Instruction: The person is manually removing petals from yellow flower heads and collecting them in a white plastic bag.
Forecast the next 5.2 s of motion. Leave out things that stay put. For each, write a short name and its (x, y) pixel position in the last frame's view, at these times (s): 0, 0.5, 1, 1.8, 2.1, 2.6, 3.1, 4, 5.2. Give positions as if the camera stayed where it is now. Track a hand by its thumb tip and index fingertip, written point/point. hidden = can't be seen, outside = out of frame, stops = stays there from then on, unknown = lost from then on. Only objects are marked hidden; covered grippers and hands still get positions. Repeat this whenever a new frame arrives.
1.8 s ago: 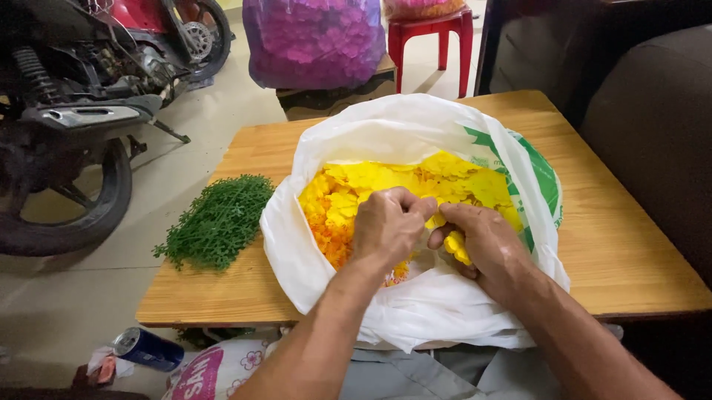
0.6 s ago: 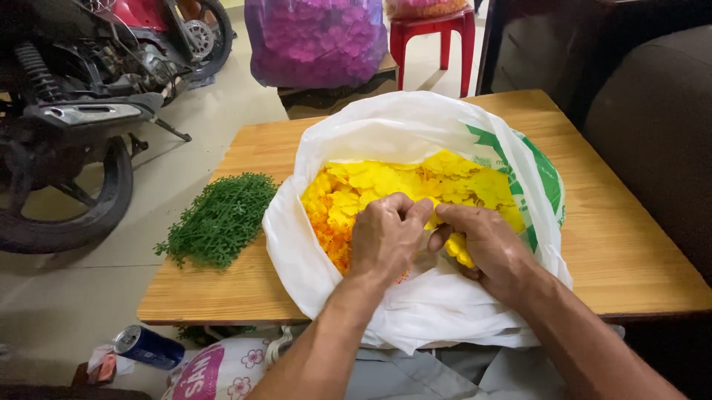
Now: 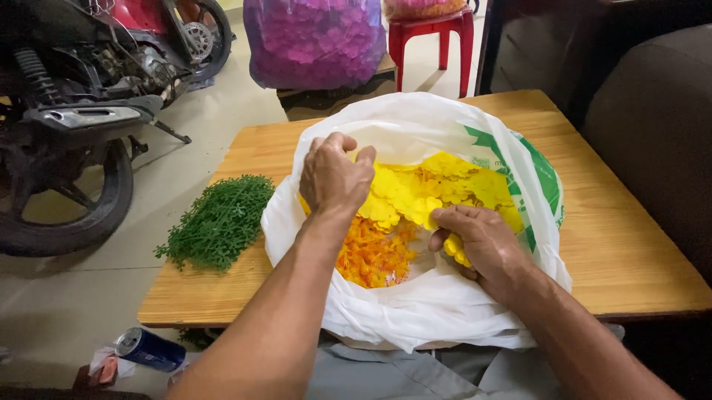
left hand: (368, 151)/(354, 150) (414, 208)/(417, 224) (423, 203)/(420, 218) (398, 161)/(399, 197) (388, 157)/(391, 164) (402, 184)/(408, 187) (428, 191)/(427, 213) (378, 163)/(367, 152) (413, 190)/(415, 228)
right hand: (436, 207)/(431, 224) (428, 209)/(427, 226) (428, 212)/(427, 230) (434, 207)/(429, 224) (436, 203)/(430, 220) (435, 218)/(436, 213) (430, 203)/(430, 222) (436, 190)/(427, 219) (420, 218)/(424, 220)

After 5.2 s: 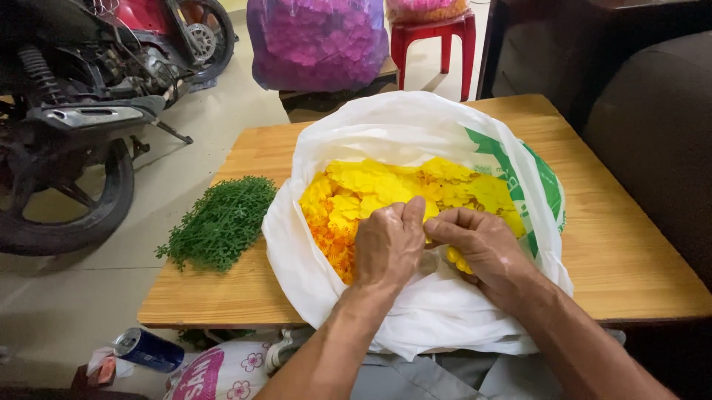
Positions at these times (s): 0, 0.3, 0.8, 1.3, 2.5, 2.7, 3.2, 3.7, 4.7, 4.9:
left hand: (417, 195)/(418, 232) (390, 173)/(398, 208) (400, 157)/(394, 214) (375, 145)/(358, 176) (411, 217)/(415, 229) (413, 222)/(415, 236) (412, 217)/(417, 241) (417, 215)/(421, 240) (437, 204)/(426, 257) (435, 199)/(428, 256)
right hand: (423, 222)/(427, 224) (425, 226)/(431, 227) (429, 226)/(426, 212) (433, 223)/(426, 213) (435, 212)/(438, 205) (432, 205)/(431, 221) (425, 217)/(427, 233) (431, 215)/(427, 224) (433, 227)/(429, 236) (431, 231)/(422, 233)

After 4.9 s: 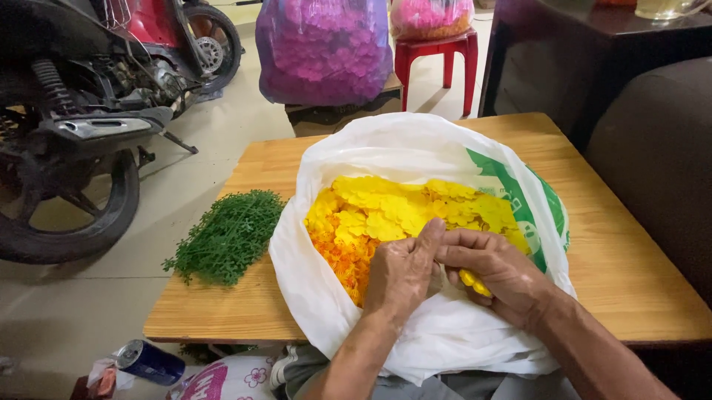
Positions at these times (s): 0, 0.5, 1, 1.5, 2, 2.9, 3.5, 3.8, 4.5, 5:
stack of yellow fabric flower petals: (473, 282) (477, 264) (466, 276) (462, 280) (462, 272) (463, 274) (463, 274) (471, 262) (446, 231) hidden
left hand: (442, 220)/(435, 276) (424, 217)/(435, 271) (419, 227)/(430, 257) (420, 236)/(431, 259) (369, 191)/(360, 175) (368, 169)/(361, 175) (352, 175)/(361, 158) (362, 190)/(374, 182) (429, 234)/(437, 229) (400, 227)/(407, 250)
right hand: (437, 250)/(428, 251) (456, 232)/(448, 228) (441, 242)/(434, 238) (444, 243)/(430, 233) (445, 229)/(437, 234) (446, 226)/(442, 236) (444, 227)/(441, 237) (456, 223)/(449, 230) (457, 219)/(449, 236) (441, 253)/(433, 240)

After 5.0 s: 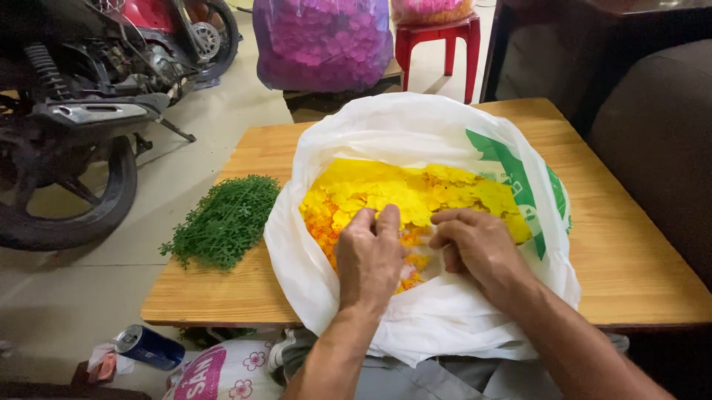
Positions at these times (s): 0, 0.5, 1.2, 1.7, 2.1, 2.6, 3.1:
stack of yellow fabric flower petals: hidden hidden hidden (404, 226) (406, 224) (420, 235) (420, 235)
left hand: (395, 207)/(402, 231) (379, 208)/(390, 236) (377, 205)/(390, 230) (385, 205)/(399, 233) (372, 201)/(394, 225) (378, 179)/(388, 230) (391, 162)/(380, 206)
right hand: (436, 233)/(428, 221) (426, 229)/(419, 226) (420, 224)/(409, 221) (409, 213)/(408, 244) (417, 212)/(425, 236) (428, 221)/(412, 223) (416, 215)/(417, 236)

